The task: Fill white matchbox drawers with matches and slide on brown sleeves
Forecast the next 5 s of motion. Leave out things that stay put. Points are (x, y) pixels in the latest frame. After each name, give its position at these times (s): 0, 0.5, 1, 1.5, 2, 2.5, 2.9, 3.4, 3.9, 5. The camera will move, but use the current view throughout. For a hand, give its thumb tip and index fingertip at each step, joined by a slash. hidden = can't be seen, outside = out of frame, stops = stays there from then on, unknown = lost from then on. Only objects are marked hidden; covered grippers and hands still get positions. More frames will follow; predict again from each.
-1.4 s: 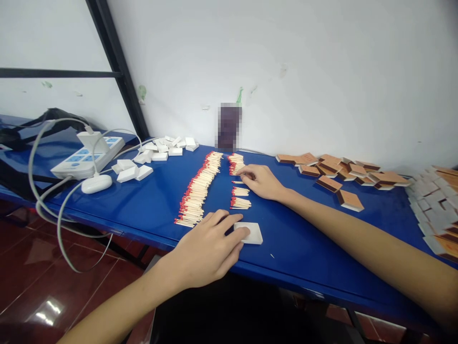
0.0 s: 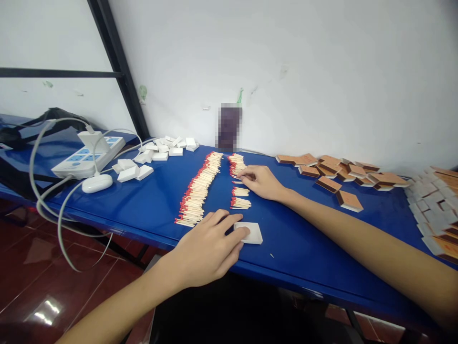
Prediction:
right hand: (242, 177)/(237, 180) (242, 173)/(243, 175) (241, 173)/(242, 176) (239, 175)/(239, 177) (240, 176)/(239, 179) (239, 177)/(237, 181) (239, 178)/(237, 180) (239, 178)/(239, 181) (238, 184)/(224, 180) (239, 181)/(232, 176)

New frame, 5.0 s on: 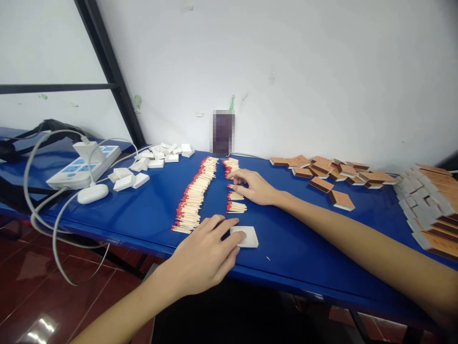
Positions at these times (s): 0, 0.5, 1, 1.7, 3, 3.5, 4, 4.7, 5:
right hand: (235, 186)/(227, 181) (233, 218)/(220, 186) (237, 217)/(222, 189) (237, 217)/(227, 196) (243, 217)/(228, 193) (242, 218)/(229, 195) (241, 215)/(226, 193) (236, 213)/(225, 189) (236, 211)/(226, 190)

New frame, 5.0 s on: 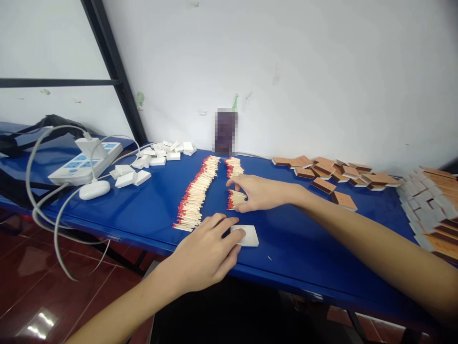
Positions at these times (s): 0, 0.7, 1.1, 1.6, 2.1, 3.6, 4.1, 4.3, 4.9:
white matchbox drawer: (245, 235) (245, 234) (245, 233) (245, 234) (244, 234) (243, 231) (240, 227) stops
bunch of red-tipped matches: (237, 201) (236, 204) (237, 205) (237, 204) (236, 204) (238, 200) (239, 198) (240, 196) (239, 216)
left hand: (238, 246)/(245, 239) (237, 246)/(246, 234) (238, 246)/(246, 232) (238, 247)/(244, 235) (238, 246)/(245, 232) (236, 242)/(241, 232) (232, 236)/(239, 221) (231, 234)/(231, 225) (231, 234)/(231, 220)
right hand: (238, 209)/(227, 188) (238, 212)/(226, 195) (240, 212)/(227, 200) (240, 212)/(232, 195) (239, 211)/(237, 206) (243, 209)/(248, 204) (243, 207)/(248, 201) (244, 204)/(251, 198) (245, 229)/(251, 222)

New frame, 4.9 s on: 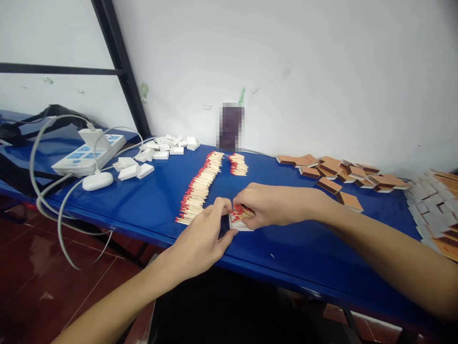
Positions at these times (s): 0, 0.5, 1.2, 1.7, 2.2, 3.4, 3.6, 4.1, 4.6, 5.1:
single red-tipped match: hidden hidden hidden hidden (257, 226) (257, 226) (257, 226) (255, 223) (252, 214) (248, 216)
left hand: (234, 230)/(235, 215) (234, 229)/(239, 215) (235, 228)/(239, 217) (236, 229)/(243, 215) (238, 230)/(244, 220) (237, 230)/(245, 219) (236, 229)/(244, 218) (236, 229)/(243, 218) (235, 229)/(243, 218) (235, 228)/(245, 224)
right hand: (248, 225)/(255, 218) (245, 225)/(257, 223) (245, 225)/(248, 223) (244, 226)/(247, 220) (242, 228)/(242, 218) (243, 231)/(243, 214) (250, 228)/(249, 210) (254, 232)/(265, 228) (259, 222)/(269, 223) (260, 227)/(270, 226)

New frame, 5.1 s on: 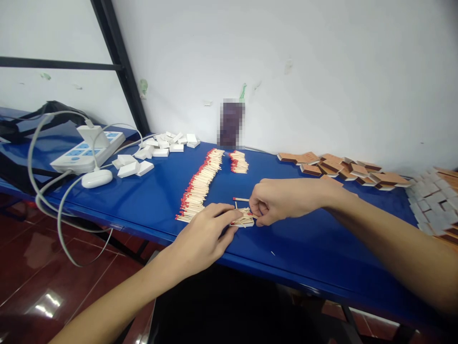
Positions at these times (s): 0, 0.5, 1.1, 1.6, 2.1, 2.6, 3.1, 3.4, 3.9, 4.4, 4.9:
left hand: (236, 226)/(245, 221) (237, 226)/(245, 221) (235, 227)/(242, 208) (237, 224)/(243, 209) (226, 223)/(236, 207) (229, 222)/(242, 212) (229, 218)/(236, 223) (228, 218)/(238, 220) (230, 218)/(236, 221) (230, 218)/(236, 221) (235, 223)/(240, 221)
right hand: (261, 224)/(270, 224) (250, 226)/(257, 232) (260, 217)/(269, 223) (256, 217)/(265, 223) (257, 213)/(259, 222) (253, 217)/(259, 224) (255, 213)/(264, 222) (268, 212)/(251, 208) (261, 214)/(244, 211) (258, 211)/(260, 221) (250, 198)/(241, 200)

